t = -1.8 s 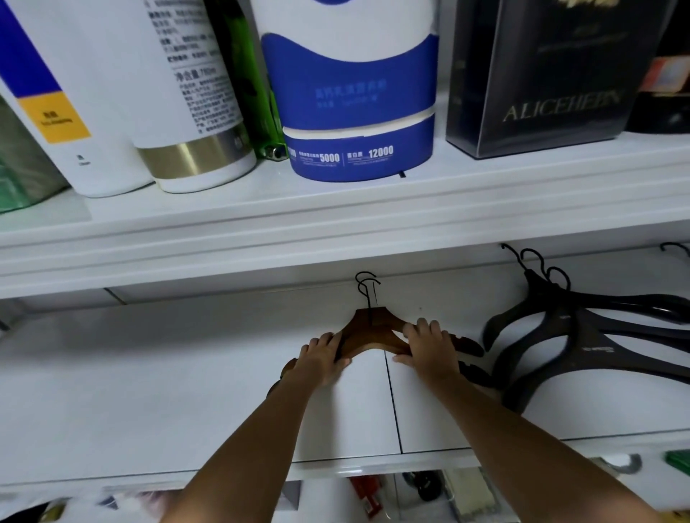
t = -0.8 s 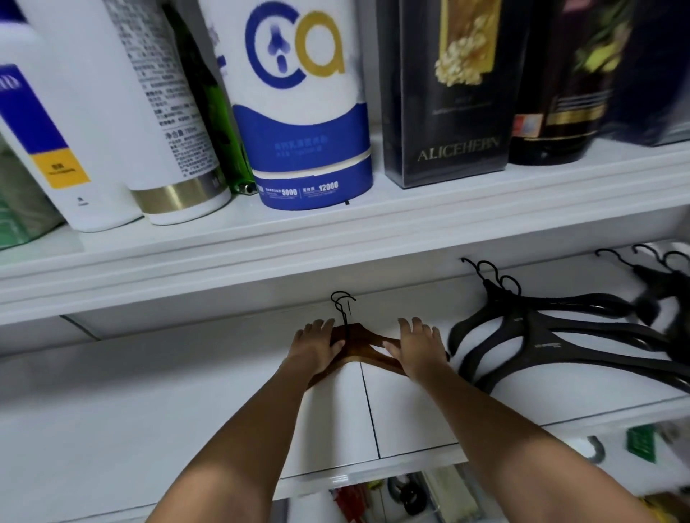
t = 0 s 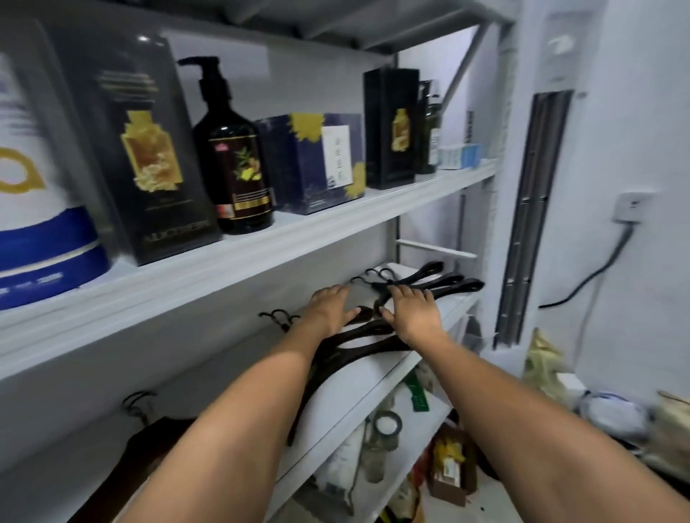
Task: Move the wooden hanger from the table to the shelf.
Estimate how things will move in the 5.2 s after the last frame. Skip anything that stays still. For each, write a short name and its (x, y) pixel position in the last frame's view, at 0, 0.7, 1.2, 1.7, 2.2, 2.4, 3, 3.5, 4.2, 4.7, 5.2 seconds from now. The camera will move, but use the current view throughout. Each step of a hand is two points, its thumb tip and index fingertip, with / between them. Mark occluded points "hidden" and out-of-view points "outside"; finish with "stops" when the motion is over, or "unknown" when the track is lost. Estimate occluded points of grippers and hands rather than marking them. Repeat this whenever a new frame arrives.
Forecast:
left hand: (359, 306)/(347, 284) (566, 289)/(556, 260) outside outside outside outside outside outside outside outside outside
right hand: (380, 306)/(391, 286) (632, 315)/(660, 295) outside outside unknown

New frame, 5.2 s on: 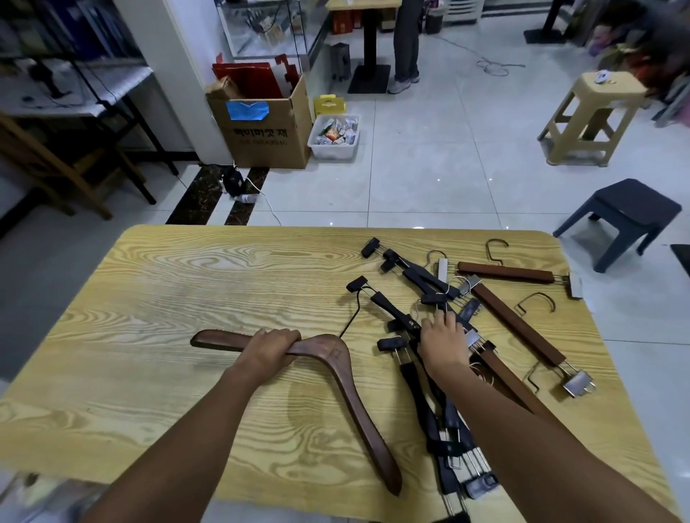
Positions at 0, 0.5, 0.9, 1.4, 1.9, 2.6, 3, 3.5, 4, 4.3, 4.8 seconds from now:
brown wooden hanger: (332, 349) (332, 343) (328, 335) (325, 334) (322, 335) (314, 346) (306, 375) (235, 428) outside outside hidden
black clip hanger: (414, 329) (403, 327) (377, 319) (375, 304) (367, 307) (367, 288) (370, 291) (349, 299) (188, 373) outside hidden
left hand: (297, 349)/(297, 339) (297, 343)/(300, 331) (289, 337)/(293, 326) (286, 335)/(291, 322) (280, 334)/(286, 323) (264, 344)/(268, 332) (247, 379)/(252, 363) (160, 453)/(169, 434) outside outside unknown
right hand: (423, 341)/(428, 321) (417, 336)/(416, 320) (390, 335)/(382, 316) (373, 316)/(374, 303) (365, 317)/(365, 297) (362, 303)/(366, 280) (374, 314)/(372, 286) (346, 328)/(356, 298) (143, 441)/(167, 377) outside unknown

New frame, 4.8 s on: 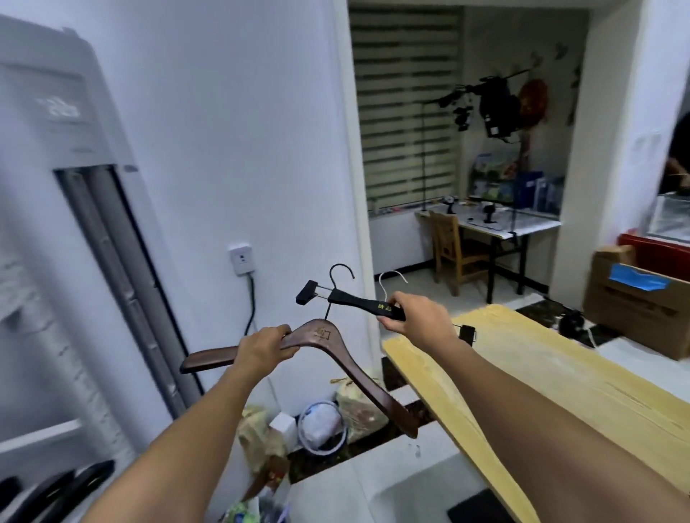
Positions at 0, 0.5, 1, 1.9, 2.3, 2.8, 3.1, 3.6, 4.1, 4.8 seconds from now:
brown wooden hanger: (321, 334) (227, 421) outside hidden hidden hidden hidden hidden hidden hidden
black clip hanger: (388, 311) (326, 358) outside hidden hidden hidden hidden hidden hidden hidden
left hand: (297, 342)/(288, 339) (198, 451)/(182, 451) outside unknown
right hand: (377, 314)/(390, 306) (317, 365)/(326, 352) outside unknown

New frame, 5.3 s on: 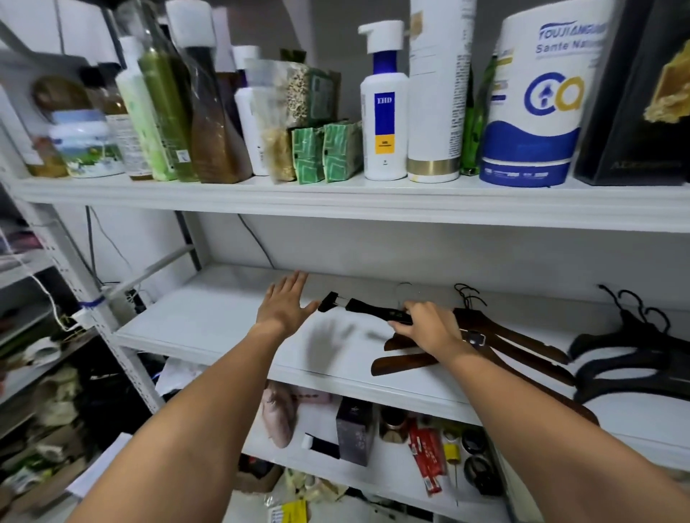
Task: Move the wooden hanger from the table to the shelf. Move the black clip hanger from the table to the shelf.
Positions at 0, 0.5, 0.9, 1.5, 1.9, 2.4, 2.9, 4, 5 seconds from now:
black clip hanger: (398, 316) (327, 310) (322, 317) (330, 309) (328, 306) (320, 309) (320, 309) hidden hidden
left hand: (316, 297)/(303, 266) (297, 289)/(292, 263) (299, 295)/(299, 274) (307, 289)/(303, 272) (307, 282)/(305, 266) (337, 270)/(341, 244) (403, 289)/(415, 257) unknown
right hand: (388, 318)/(403, 312) (327, 315)/(338, 312) (323, 323)/(335, 320) (335, 315)/(345, 310) (336, 307)/(345, 296) (352, 268)/(363, 248) (433, 293)/(454, 267) unknown

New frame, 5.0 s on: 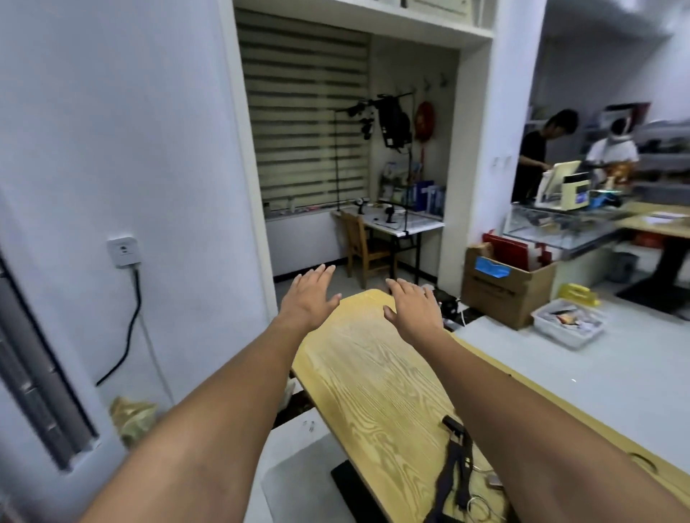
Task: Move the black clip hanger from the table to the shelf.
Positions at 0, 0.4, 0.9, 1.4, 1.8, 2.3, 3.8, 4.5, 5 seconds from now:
black clip hanger: (444, 482) (444, 482) (444, 482) (444, 482) (444, 482) (444, 483) (413, 454) (408, 434) (413, 432)
black clip hanger with gold logo: (466, 466) (466, 466) (466, 466) (466, 466) (466, 466) (466, 466) (465, 462) (464, 439) (458, 416)
left hand: (338, 291)/(330, 261) (361, 293)/(362, 269) (416, 343)/(425, 320) (451, 383)/(464, 365) (462, 418)/(478, 404) (447, 451)/(469, 451) (413, 447)/(425, 442) (406, 428)/(409, 425) (408, 423)/(414, 420)
right hand: (384, 303)/(389, 276) (411, 311)/(420, 289) (475, 348)/(486, 329) (510, 379)/(525, 363) (514, 414)/(530, 401) (497, 440)/(514, 430) (458, 463)/(476, 466) (465, 454)/(470, 446) (461, 436)/(471, 414)

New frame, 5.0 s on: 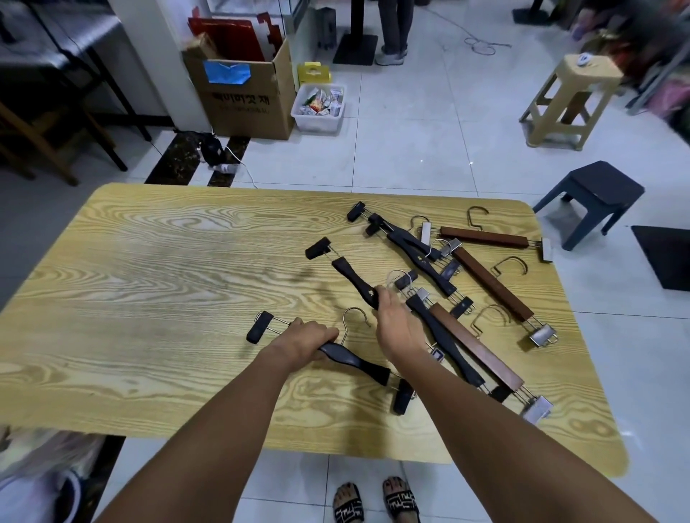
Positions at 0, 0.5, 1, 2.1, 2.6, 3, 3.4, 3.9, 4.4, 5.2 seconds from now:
black clip hanger: (336, 352) (319, 322) (208, 227) hidden hidden hidden hidden hidden hidden hidden
black clip hanger with gold logo: (373, 298) (362, 257) (293, 141) hidden hidden hidden hidden hidden hidden hidden
left hand: (326, 348)/(327, 337) (312, 320)/(308, 311) (205, 237)/(193, 226) unknown
right hand: (392, 316)/(383, 284) (369, 262)/(373, 248) (300, 152)/(308, 134) unknown

